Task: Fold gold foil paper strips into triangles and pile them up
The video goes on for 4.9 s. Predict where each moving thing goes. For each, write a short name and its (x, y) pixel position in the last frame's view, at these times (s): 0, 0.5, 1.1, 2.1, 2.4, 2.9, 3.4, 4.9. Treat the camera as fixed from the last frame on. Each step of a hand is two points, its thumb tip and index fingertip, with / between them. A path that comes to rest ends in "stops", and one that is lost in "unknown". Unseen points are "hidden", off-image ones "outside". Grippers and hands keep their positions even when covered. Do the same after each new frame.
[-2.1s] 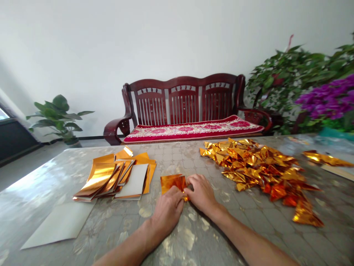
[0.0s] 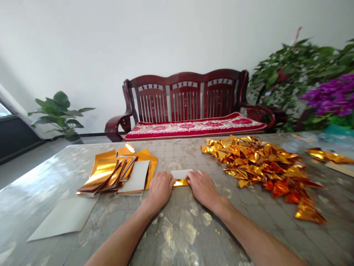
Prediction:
gold foil paper sheet: (181, 177) (181, 178) (182, 177) (185, 180) (185, 185) (185, 188) (186, 189) (184, 186)
left hand: (175, 178)/(171, 183) (174, 178)/(170, 183) (176, 191)/(180, 189) (185, 194)/(189, 195) (174, 187)/(183, 186) (177, 187)/(183, 185) (177, 187)/(183, 181) (179, 187)/(182, 187)
right hand: (189, 180)/(188, 180) (189, 181)/(187, 179) (188, 188)/(182, 184) (195, 178)/(191, 175) (192, 179)/(188, 180) (189, 184)/(188, 181) (190, 181)/(187, 181) (193, 194)/(192, 195)

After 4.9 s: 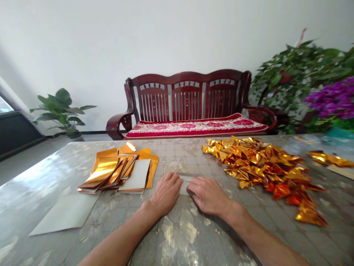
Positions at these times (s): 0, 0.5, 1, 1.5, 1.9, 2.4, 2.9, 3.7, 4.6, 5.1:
left hand: (179, 187)/(182, 186) (181, 185)/(182, 185) (180, 180)/(180, 183) (178, 179)/(177, 183) (177, 179)/(177, 182) (176, 179)/(175, 182) (175, 177)/(174, 180) (181, 180)/(182, 181) (180, 192)/(186, 182) (180, 193)/(184, 183)
right hand: (194, 193)/(192, 195) (193, 186)/(187, 180) (196, 176)/(196, 183) (195, 177)/(196, 181) (195, 177)/(197, 181) (196, 177)/(197, 181) (196, 176)/(197, 181) (196, 177)/(198, 179) (199, 191)/(192, 181) (208, 181)/(203, 178)

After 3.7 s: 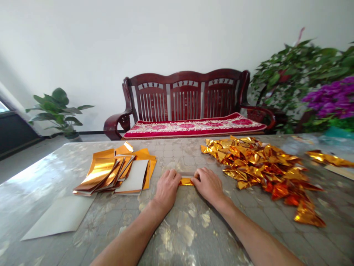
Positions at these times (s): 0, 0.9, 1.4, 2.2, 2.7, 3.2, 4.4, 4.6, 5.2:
left hand: (179, 180)/(180, 182) (178, 193)/(184, 183) (178, 195)/(182, 184) (179, 188)/(181, 188) (177, 185)/(185, 184) (180, 186)/(184, 186) (177, 188)/(183, 190) (176, 188)/(183, 190) (173, 189)/(183, 191)
right hand: (194, 178)/(197, 179) (197, 192)/(190, 182) (206, 182)/(202, 179) (190, 185)/(189, 188) (190, 181)/(189, 185) (193, 181)/(190, 183) (188, 185)/(188, 189) stops

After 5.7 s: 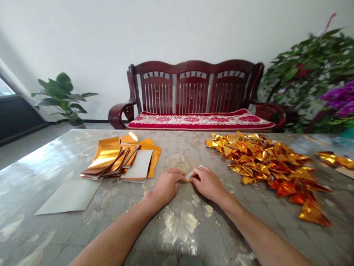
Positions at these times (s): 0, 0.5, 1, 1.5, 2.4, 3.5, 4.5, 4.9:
left hand: (178, 180)/(188, 183) (180, 181)/(189, 184) (180, 181)/(188, 184) (181, 182)/(188, 184) (187, 188)/(187, 188) (187, 192)/(187, 192) (186, 193)/(188, 193) (185, 179)/(189, 177)
right hand: (194, 177)/(193, 180) (193, 177)/(193, 179) (193, 177)/(193, 180) (193, 177)/(193, 180) (196, 176)/(196, 178) (198, 178)/(200, 181) (199, 180)/(202, 185) (196, 176)/(195, 180)

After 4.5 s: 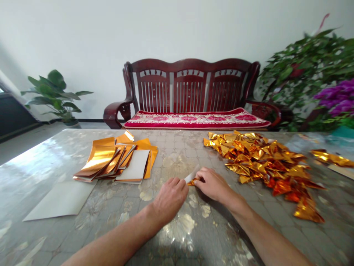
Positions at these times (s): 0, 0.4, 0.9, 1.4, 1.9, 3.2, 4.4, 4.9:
gold foil paper sheet: (190, 180) (189, 175) (188, 174) (188, 174) (186, 175) stops
left hand: (183, 193)/(185, 193) (182, 180)/(186, 177) (185, 180)/(183, 183) (184, 178)/(181, 184) (176, 181)/(182, 182) (181, 179)/(180, 184) (180, 180)/(179, 179) (171, 177)/(179, 177)
right hand: (197, 180)/(199, 184) (193, 176)/(192, 180) (190, 179)/(192, 182) (192, 177)/(193, 181) (192, 177)/(192, 181) (189, 176)/(191, 178) (190, 175)/(192, 175) (189, 175)/(193, 176)

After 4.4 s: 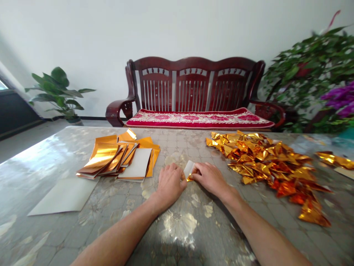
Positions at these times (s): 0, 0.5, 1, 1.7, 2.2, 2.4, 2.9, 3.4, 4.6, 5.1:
gold foil paper sheet: (188, 173) (187, 174) (189, 173) (193, 173) (194, 178) (194, 179) (194, 180) (193, 181) (189, 186) (187, 189)
left hand: (183, 179)/(182, 178) (174, 176)/(181, 176) (183, 186)/(185, 187) (188, 187)/(192, 188) (196, 187)/(192, 189) (196, 188)/(192, 191) (194, 189)/(191, 183) (193, 189)/(189, 171) (185, 172)/(187, 176) (186, 173)/(187, 179)
right hand: (192, 174)/(195, 175) (192, 175)/(196, 176) (192, 175)/(196, 175) (200, 170)/(202, 168) (198, 171)/(200, 171) (199, 173)/(198, 169) (200, 173)/(200, 172) (199, 174)/(199, 173) (195, 171)/(195, 175) (193, 172)/(194, 179)

